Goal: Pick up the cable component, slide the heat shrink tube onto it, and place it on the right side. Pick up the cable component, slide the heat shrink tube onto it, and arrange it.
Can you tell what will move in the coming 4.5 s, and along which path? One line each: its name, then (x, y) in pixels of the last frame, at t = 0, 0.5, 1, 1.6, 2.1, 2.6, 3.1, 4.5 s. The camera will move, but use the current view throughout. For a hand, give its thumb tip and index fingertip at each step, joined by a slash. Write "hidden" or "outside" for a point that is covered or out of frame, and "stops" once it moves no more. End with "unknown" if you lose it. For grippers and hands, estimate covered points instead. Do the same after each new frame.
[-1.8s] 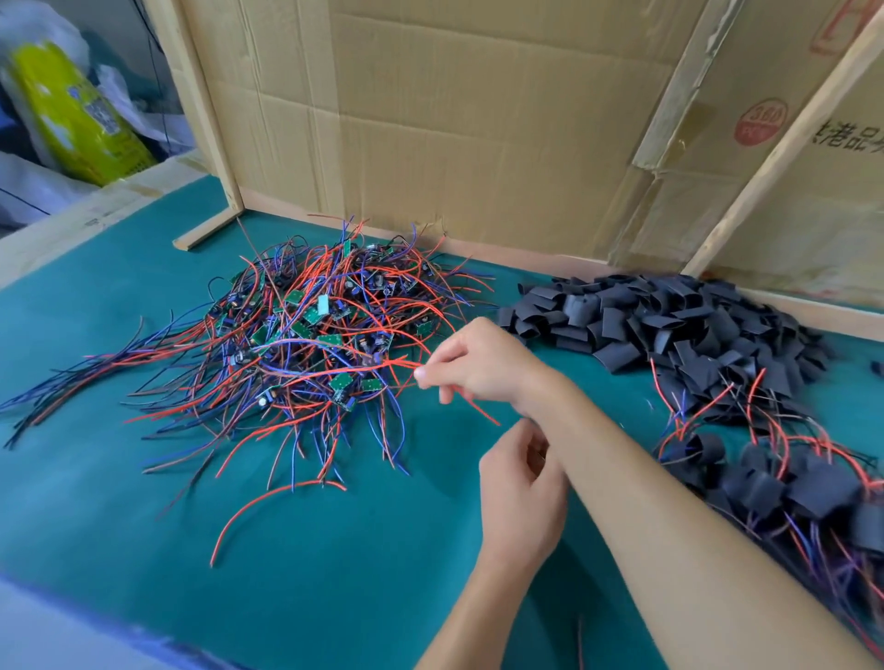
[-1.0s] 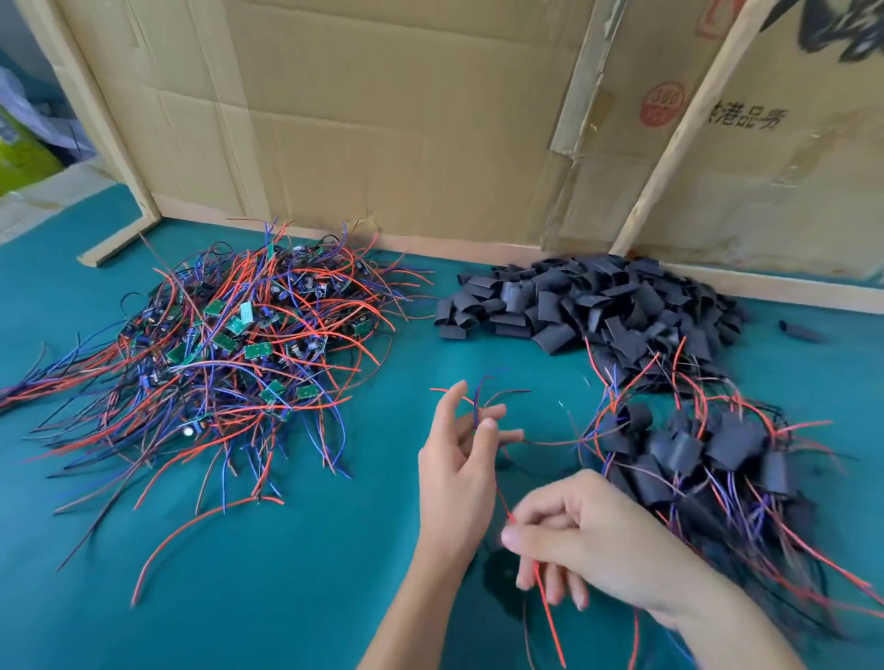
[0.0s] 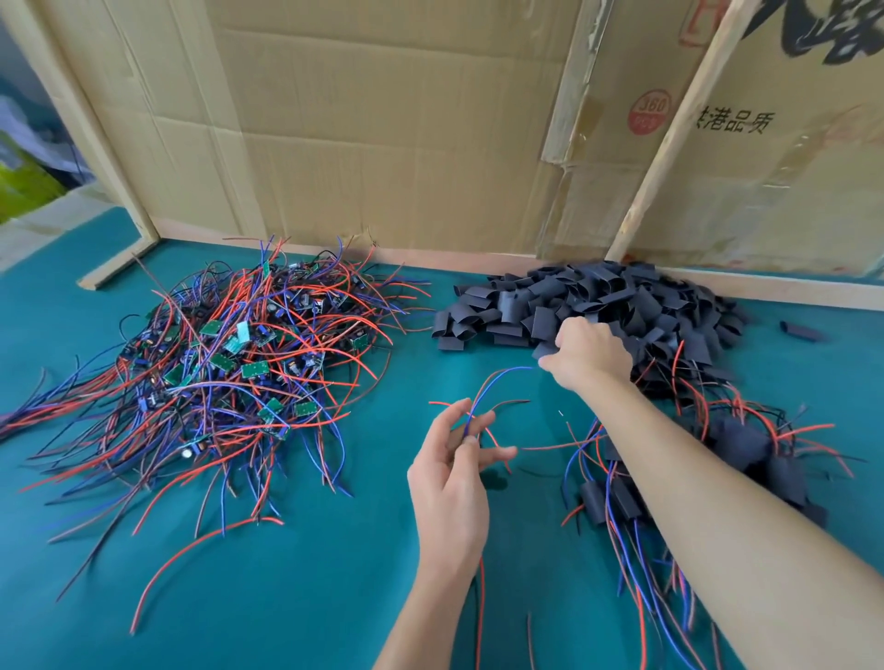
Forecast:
small circuit board with red, blue and black wires: (464, 442) (464, 442) (462, 446) (468, 443) (475, 443) (473, 444) (498, 444) (511, 437)
black heat shrink tube: hidden hidden (565, 353) (548, 370) (548, 369) (495, 391) (511, 407) (522, 414)
left hand: (463, 445)/(476, 408) (461, 445)/(477, 406) (464, 447)/(478, 412) (466, 441)/(482, 410) (476, 444)/(495, 417) (478, 444)/(484, 410) (499, 448)/(504, 420) (506, 455)/(515, 441)
right hand: (551, 357)/(568, 351) (514, 373)/(534, 354) (562, 350)/(563, 341) (558, 363)/(557, 372) (558, 359)/(562, 372) (497, 385)/(511, 380) (508, 393)/(515, 403) (522, 388)/(524, 401)

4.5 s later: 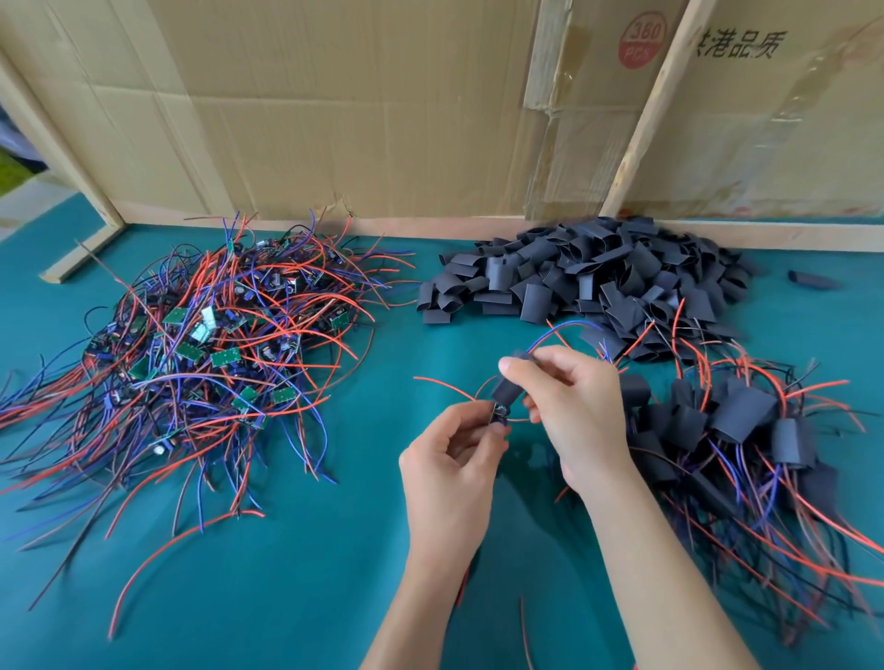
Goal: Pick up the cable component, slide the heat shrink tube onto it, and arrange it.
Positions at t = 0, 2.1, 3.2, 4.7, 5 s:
small circuit board with red, blue and black wires: hidden (312, 327) (451, 411) stops
left hand: (495, 432)/(503, 417) (466, 413)/(480, 407) (448, 404)/(480, 415) (455, 414)/(479, 427) (456, 415)/(483, 426)
right hand: (508, 360)/(512, 373) (397, 286)/(400, 324) (516, 302)/(547, 281) (514, 258)/(517, 257) (526, 258)/(528, 258)

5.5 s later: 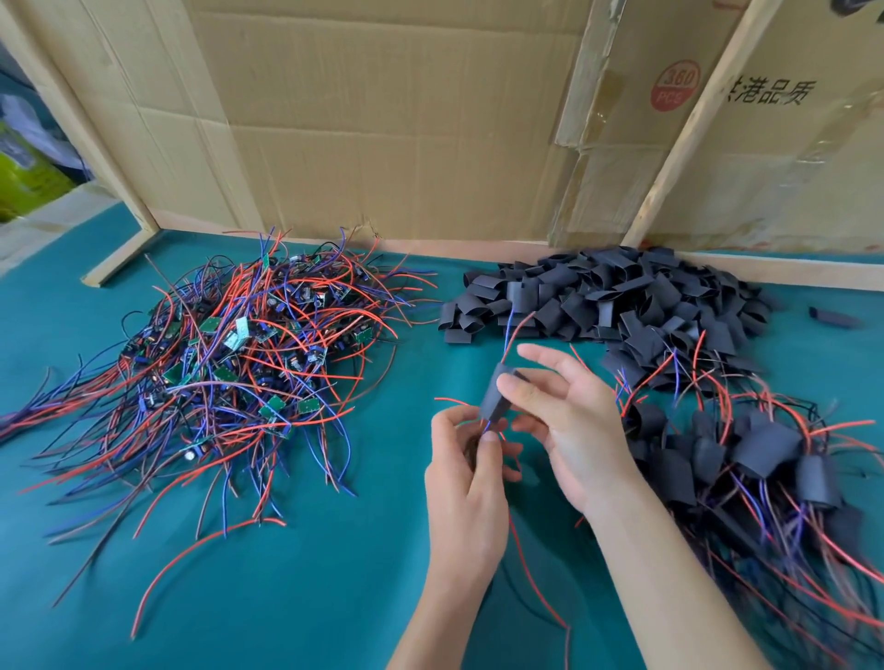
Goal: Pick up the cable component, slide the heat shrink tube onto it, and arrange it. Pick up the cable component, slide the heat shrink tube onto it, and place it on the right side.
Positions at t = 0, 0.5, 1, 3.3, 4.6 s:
black heat shrink tube: (497, 395) (499, 417) (506, 412) (724, 414) (724, 414)
small circuit board with red, blue and black wires: hidden hidden hidden (296, 383) (496, 447)
left hand: (485, 431)/(491, 418) (481, 469)/(491, 389) (488, 442)/(491, 416) (490, 435)/(501, 449) (516, 437)/(523, 438)
right hand: (499, 385)/(517, 350) (496, 401)/(515, 371) (504, 400)/(515, 374) (389, 375)/(400, 359) (643, 346)/(649, 326)

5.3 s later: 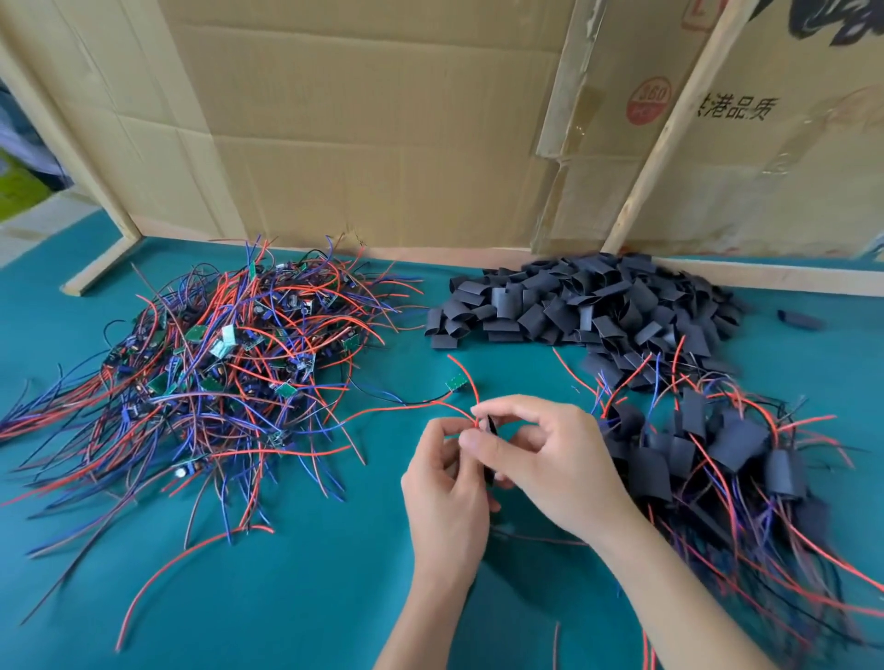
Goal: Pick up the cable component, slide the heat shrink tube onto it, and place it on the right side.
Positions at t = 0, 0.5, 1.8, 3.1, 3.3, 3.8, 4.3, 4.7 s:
small circuit board with red, blue and black wires: (467, 446) (477, 445) (499, 429) hidden hidden hidden hidden hidden
black heat shrink tube: (488, 442) (504, 304) (521, 396) hidden hidden hidden hidden hidden
small circuit board with red, blue and black wires: (457, 383) (457, 383) (457, 383) (457, 383) (455, 394) (510, 429) (503, 458) (493, 436)
left hand: (473, 431)/(485, 444) (478, 438)/(488, 444) (487, 436)/(498, 435) (478, 449)/(490, 447) (467, 458)/(481, 442) (468, 435)/(490, 424) (493, 430)/(508, 426) (501, 451)/(503, 437)
right hand: (470, 441)/(473, 421) (484, 305)/(495, 285) (510, 379)/(520, 375) (522, 371)/(503, 350) (464, 390)/(435, 375) (511, 423)/(503, 420) (494, 452)/(496, 455) (560, 331)/(566, 329)

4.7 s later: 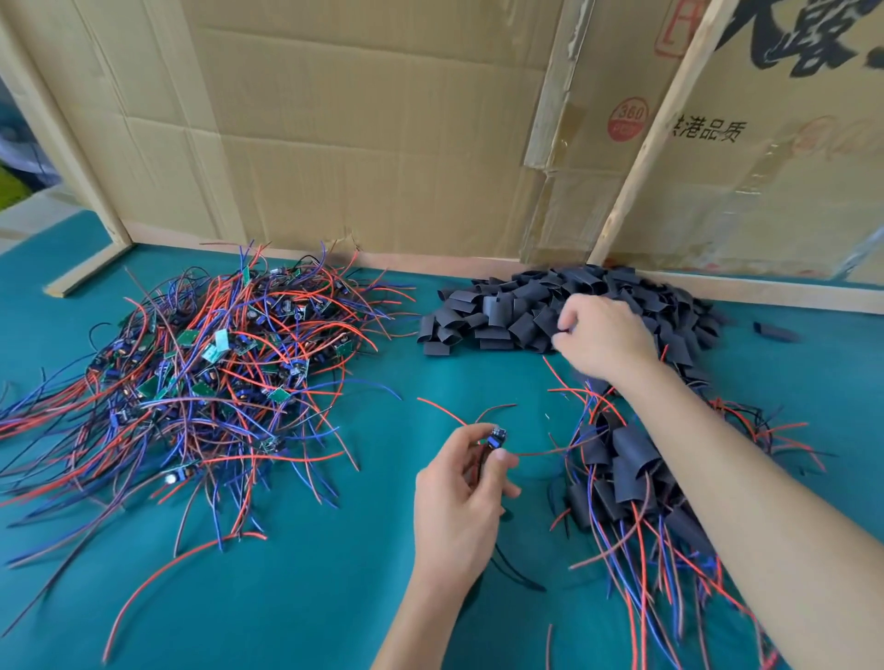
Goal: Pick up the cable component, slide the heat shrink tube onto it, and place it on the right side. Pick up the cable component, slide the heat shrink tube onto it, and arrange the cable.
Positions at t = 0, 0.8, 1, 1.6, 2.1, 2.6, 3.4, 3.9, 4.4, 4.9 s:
small circuit board with red, blue and black wires: (495, 439) (495, 440) (485, 433) (466, 422) (489, 435) (485, 446) (573, 431) (633, 447) stops
black heat shrink tube: hidden hidden (583, 315) (488, 424) (505, 422) (490, 441) (578, 427) (633, 447) stops
small circuit board with red, blue and black wires: hidden hidden hidden hidden hidden hidden hidden (276, 396) (294, 394) (453, 459)
left hand: (502, 454)/(504, 440) (486, 451)/(494, 441) (478, 440)/(482, 440) (456, 431)/(474, 435) (473, 445)/(491, 451) (476, 440)/(481, 444) (525, 453)/(514, 474) (485, 462)/(487, 476) (472, 466)/(485, 458) (469, 433)/(459, 412)
right hand: (557, 336)/(563, 334) (595, 334)/(605, 333) (580, 320)/(593, 301) (485, 423)/(487, 420) (502, 400)/(512, 403) (480, 412)/(493, 421) (556, 400)/(561, 424) (339, 421)/(345, 433) (387, 380)/(390, 383) (504, 508)/(494, 521)

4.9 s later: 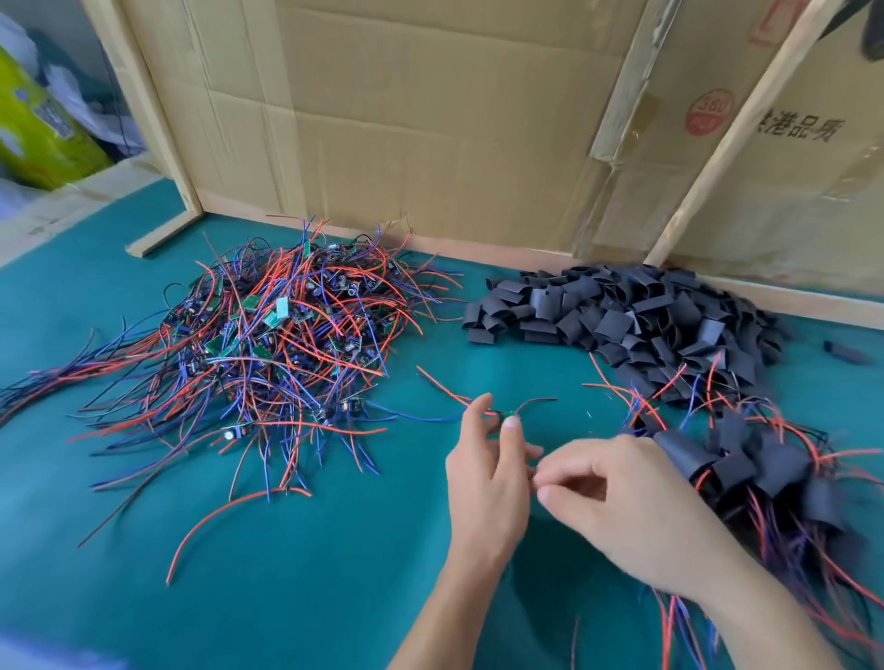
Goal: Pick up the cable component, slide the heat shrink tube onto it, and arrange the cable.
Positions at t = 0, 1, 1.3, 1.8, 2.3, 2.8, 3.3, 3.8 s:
small circuit board with red, blue and black wires: (497, 442) (498, 439) (501, 438) (500, 437) (503, 436) (510, 438) (524, 454) (517, 446)
black heat shrink tube: hidden hidden (583, 311) (525, 400) (608, 371) (579, 378) (614, 365) (525, 425)
left hand: (511, 420)/(502, 399) (496, 441)/(516, 420) (491, 449)/(521, 405) (502, 423)/(513, 395) (500, 424)/(529, 422) (513, 427)/(540, 422) (531, 449)/(559, 439) (505, 449)/(513, 390)
right hand: (543, 496)/(532, 507) (563, 329)/(555, 327) (576, 304)/(575, 311) (513, 421)/(535, 428) (605, 360)/(608, 358) (593, 363)/(592, 375) (631, 353)/(627, 358) (522, 412)/(530, 418)

